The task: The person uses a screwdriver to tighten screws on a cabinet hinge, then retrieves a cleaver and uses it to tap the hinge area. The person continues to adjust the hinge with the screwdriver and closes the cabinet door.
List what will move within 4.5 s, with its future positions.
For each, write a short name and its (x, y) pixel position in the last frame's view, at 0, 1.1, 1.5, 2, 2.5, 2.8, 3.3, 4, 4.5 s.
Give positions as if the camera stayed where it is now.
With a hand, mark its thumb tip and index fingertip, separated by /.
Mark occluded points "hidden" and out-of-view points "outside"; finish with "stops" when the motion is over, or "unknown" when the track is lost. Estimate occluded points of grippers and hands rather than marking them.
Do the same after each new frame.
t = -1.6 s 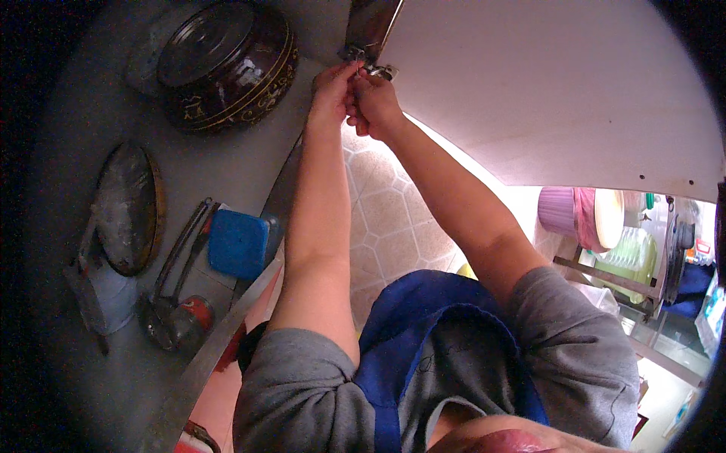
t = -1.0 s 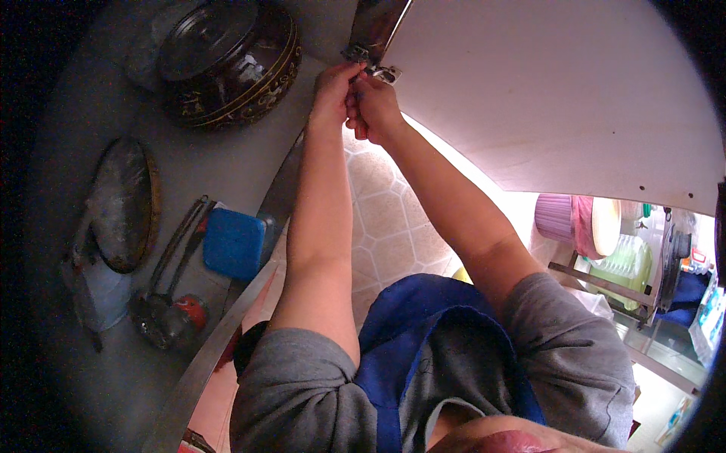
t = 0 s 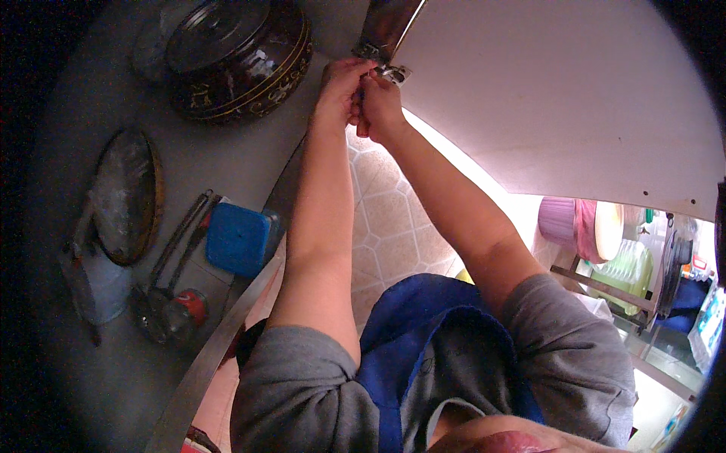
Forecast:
red-handled screwdriver: (361, 97) (343, 139) (336, 156) (363, 126) (370, 147) (369, 146) (342, 115) (374, 157) (373, 154)
left hand: (372, 60)/(370, 67) (308, 118)/(312, 120) (329, 103)/(328, 105) (369, 67)/(368, 71) (366, 94)/(366, 98) (367, 91)/(364, 92) (335, 84)/(338, 91) (358, 63)/(357, 66) (361, 61)/(360, 62)
right hand: (367, 73)/(357, 84) (348, 151)/(342, 163) (346, 112)/(328, 132) (363, 101)/(354, 117) (370, 128)/(362, 147) (367, 132)/(360, 150) (333, 114)/(333, 126) (367, 157)/(367, 164) (367, 154)/(366, 160)

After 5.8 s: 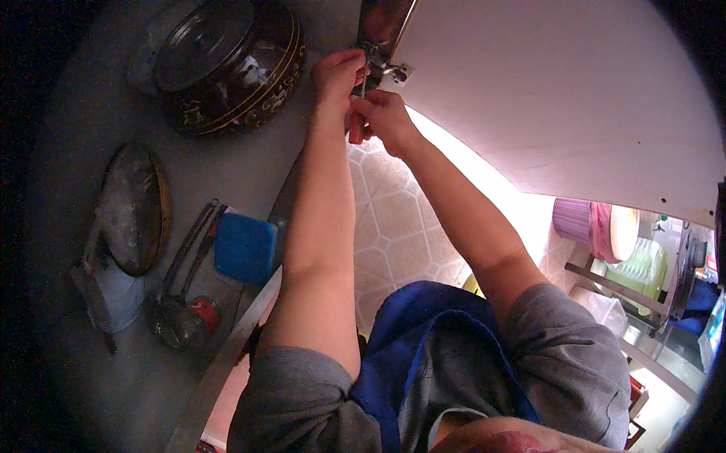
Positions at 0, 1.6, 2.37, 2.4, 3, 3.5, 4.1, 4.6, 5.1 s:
red-handled screwdriver: (361, 106) (353, 81) (350, 79) (350, 77) (346, 91) (357, 86) stops
left hand: (363, 55)/(361, 55) (337, 73)/(347, 96) (332, 97)/(340, 94) (335, 100)/(342, 94) (331, 98)/(345, 100) (342, 101)/(349, 94) (341, 99)/(351, 89) (341, 101)/(347, 93) (345, 95)/(353, 88)
right hand: (353, 98)/(352, 113) (339, 89)/(336, 97) (334, 83)/(331, 86) (334, 83)/(330, 86) (347, 75)/(342, 75) (350, 74)/(349, 79) (349, 72)/(348, 76) (351, 75)/(347, 79) (353, 69)/(349, 72)

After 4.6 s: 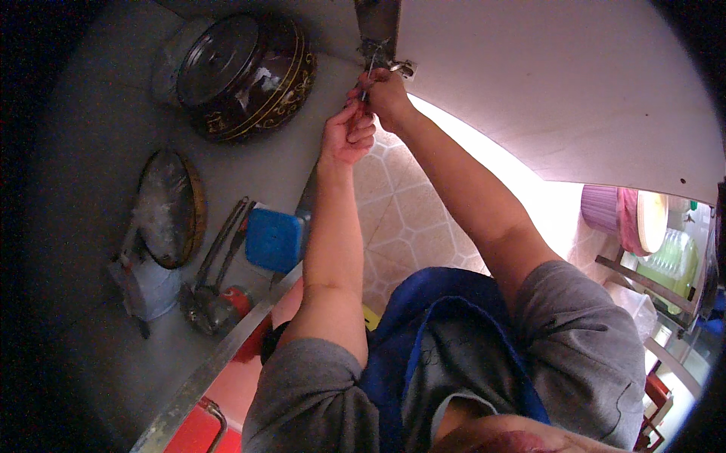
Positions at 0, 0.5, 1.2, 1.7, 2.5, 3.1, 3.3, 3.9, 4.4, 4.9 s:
red-handled screwdriver: (365, 89) (366, 87) (371, 92) (371, 91) (372, 89) (369, 87) (360, 101) (435, 176) hidden hidden
left hand: (354, 101)/(358, 93) (357, 95)/(364, 88) (370, 97)/(374, 112) (377, 83)/(359, 89) (361, 85)/(372, 90) (366, 89)/(371, 102) (365, 113)/(363, 121) (474, 207)/(474, 229) unknown
right hand: (362, 76)/(358, 80) (362, 70)/(359, 73) (367, 67)/(364, 68) (368, 57)/(368, 62) (369, 64)/(361, 70) (366, 64)/(360, 73) (368, 90)/(366, 96) (474, 176)/(441, 199) unknown

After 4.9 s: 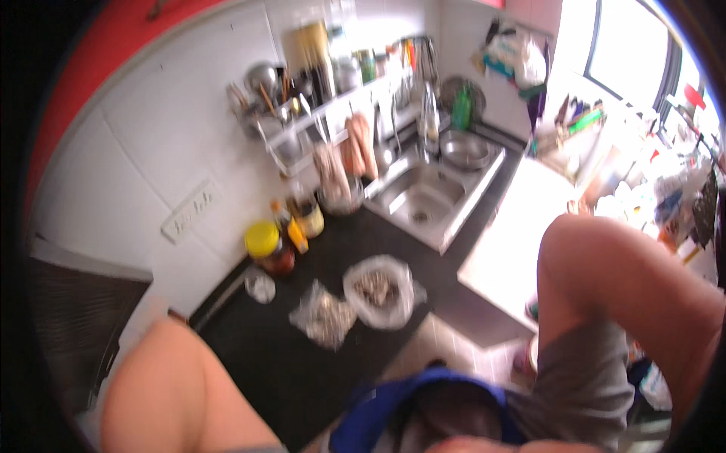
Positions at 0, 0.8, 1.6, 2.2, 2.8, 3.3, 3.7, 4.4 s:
red-handled screwdriver: hidden hidden hidden hidden (439, 432) (468, 407) (461, 407) (459, 408)
steel cleaver with black handle: hidden (311, 99) (315, 73) (476, 308) (478, 354) (424, 303) stops
left hand: (275, 398)/(237, 354) (277, 223)/(261, 228) (278, 242)/(265, 242) unknown

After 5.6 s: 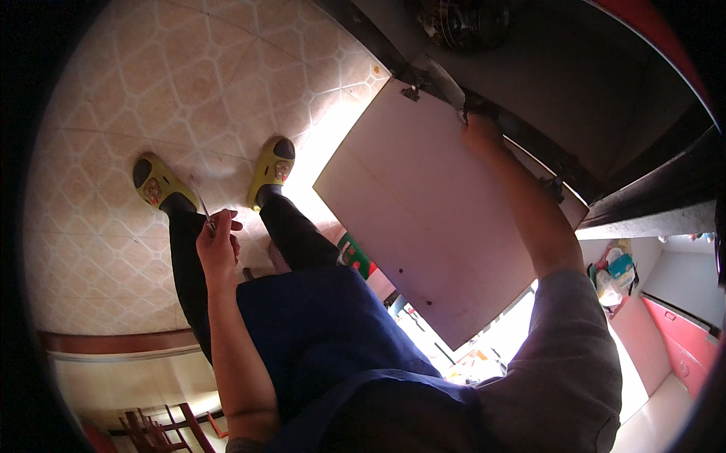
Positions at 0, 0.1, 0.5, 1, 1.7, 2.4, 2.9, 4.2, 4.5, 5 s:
steel cleaver with black handle: (450, 91) (451, 89) (450, 89) (446, 86) (448, 91) (449, 71) (447, 88) stops

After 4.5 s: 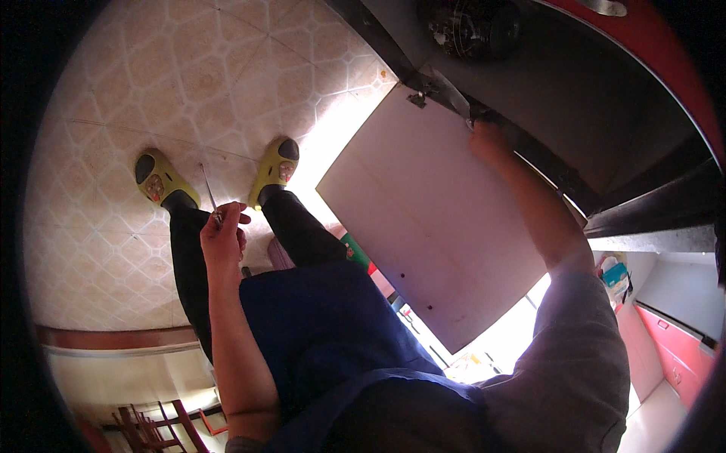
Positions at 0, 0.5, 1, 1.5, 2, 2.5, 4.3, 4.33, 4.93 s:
steel cleaver with black handle: (455, 96) (455, 97) (453, 76) (455, 65) (450, 82) (452, 77) hidden hidden hidden
right hand: (475, 130)/(478, 121) (475, 125)/(477, 120) (473, 116)/(476, 107) (479, 119)/(481, 110) (473, 122)/(474, 115) (462, 122)/(465, 115) unknown

